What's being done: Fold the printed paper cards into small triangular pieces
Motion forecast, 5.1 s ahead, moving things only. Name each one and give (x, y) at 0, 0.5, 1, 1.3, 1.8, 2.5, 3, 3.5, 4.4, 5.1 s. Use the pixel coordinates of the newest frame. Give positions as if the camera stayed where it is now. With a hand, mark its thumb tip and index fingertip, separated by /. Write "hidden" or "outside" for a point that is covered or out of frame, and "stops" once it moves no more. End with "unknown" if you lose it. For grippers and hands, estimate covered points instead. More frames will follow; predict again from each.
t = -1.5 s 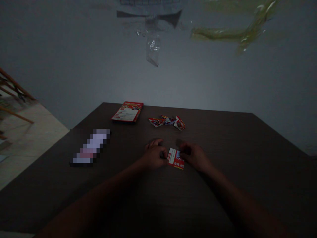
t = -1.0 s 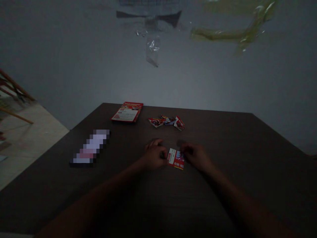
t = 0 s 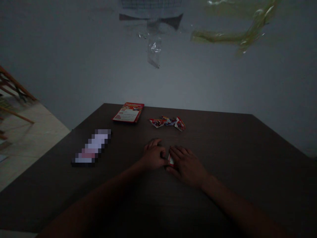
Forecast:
left hand: (167, 163)/(163, 158) (167, 163)/(163, 158) (171, 163)/(172, 151) (170, 163)/(175, 153) (171, 163)/(175, 154) (170, 165)/(174, 158) (171, 166)/(175, 159) (170, 165)/(174, 159) (170, 165)/(174, 158) (175, 174)/(177, 163)
right hand: (168, 169)/(169, 152) (170, 171)/(169, 157) (173, 163)/(172, 151) (177, 164)/(174, 153) (187, 165)/(183, 163) (187, 161)/(184, 161) (186, 170)/(184, 161) (187, 161)/(185, 159) (181, 170)/(184, 159) (186, 165)/(181, 164)

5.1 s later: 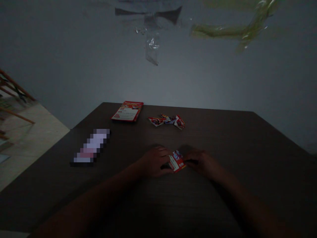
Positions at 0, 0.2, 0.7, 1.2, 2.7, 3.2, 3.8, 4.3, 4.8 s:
left hand: (174, 173)/(176, 162) (175, 176)/(178, 167) (175, 172)/(178, 169) (169, 167)/(169, 165) (168, 159)/(165, 160) stops
right hand: (185, 164)/(180, 163) (184, 164)/(179, 164) (185, 171)/(180, 167) (185, 166)/(179, 166) (183, 158)/(186, 161) (182, 156)/(186, 160) (182, 156)/(187, 160) (181, 156)/(186, 160) (178, 157)/(186, 160)

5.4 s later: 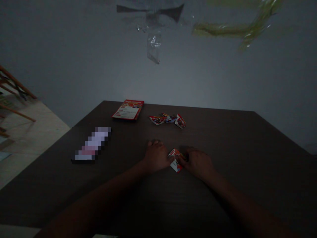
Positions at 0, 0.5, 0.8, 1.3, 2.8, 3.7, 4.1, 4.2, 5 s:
red and white folded paper card: (176, 161) (176, 161) (176, 160) (176, 160) (176, 160) (178, 155) (177, 155) (178, 154) (171, 149)
left hand: (175, 158)/(165, 157) (172, 158)/(165, 158) (172, 157)/(165, 159) (175, 158)/(165, 158) (164, 159)/(161, 158) (168, 163)/(174, 155) (172, 158)/(175, 154) (172, 157)/(176, 154) (172, 152)/(171, 149)
right hand: (178, 156)/(187, 159) (181, 157)/(187, 160) (180, 156)/(187, 160) (179, 157)/(187, 159) (189, 158)/(189, 160) (185, 154)/(187, 151) (184, 152)/(185, 149) (186, 149)/(184, 148) (180, 157)/(179, 155)

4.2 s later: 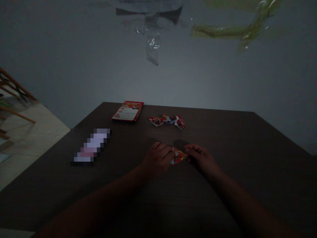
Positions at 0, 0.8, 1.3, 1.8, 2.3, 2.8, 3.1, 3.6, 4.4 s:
red and white folded paper card: (178, 155) (170, 151) (172, 156) (177, 163) (179, 165) (177, 162) (174, 158) (173, 156) (172, 156)
left hand: (171, 158)/(175, 156) (171, 154)/(170, 151) (173, 158)/(170, 157) (169, 165)/(176, 152) (174, 169)/(178, 167) (171, 168)/(174, 164) (168, 165)/(167, 163) (168, 160)/(165, 161) (167, 156)/(163, 158)
right hand: (185, 150)/(184, 150) (180, 158)/(178, 157) (182, 154)/(180, 152) (182, 154)/(178, 151) (180, 155)/(176, 155) (184, 167)/(179, 162) (184, 165)/(181, 164) (184, 161)/(183, 162) (181, 157)/(183, 159)

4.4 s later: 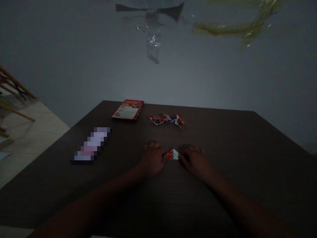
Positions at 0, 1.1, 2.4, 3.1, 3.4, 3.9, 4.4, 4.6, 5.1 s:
left hand: (167, 155)/(163, 157) (173, 157)/(163, 156) (167, 157)/(160, 158) (165, 159)/(159, 158) (163, 159)/(158, 158) (163, 159)/(168, 153) (171, 159)/(173, 152) stops

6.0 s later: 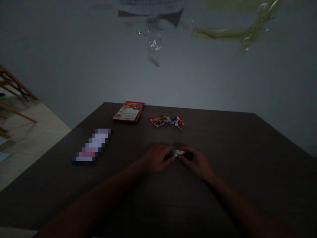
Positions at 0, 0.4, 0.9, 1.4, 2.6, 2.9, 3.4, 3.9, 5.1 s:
red and white folded paper card: (176, 153) (178, 153) (175, 154) (176, 155) (174, 159) (174, 160) (173, 162) stops
left hand: (174, 159)/(175, 152) (176, 160)/(178, 151) (175, 159)/(177, 153) (175, 160)/(179, 152) (172, 160)/(177, 158) (170, 160)/(175, 158) (166, 164)/(177, 157) (166, 164)/(179, 159) (173, 168)/(180, 162)
right hand: (180, 156)/(178, 152) (177, 156)/(176, 151) (177, 156)/(175, 152) (178, 156)/(175, 154) (179, 159)/(173, 153) (179, 160)/(172, 153) (182, 162)/(172, 158) (183, 164)/(173, 160) (178, 168)/(173, 164)

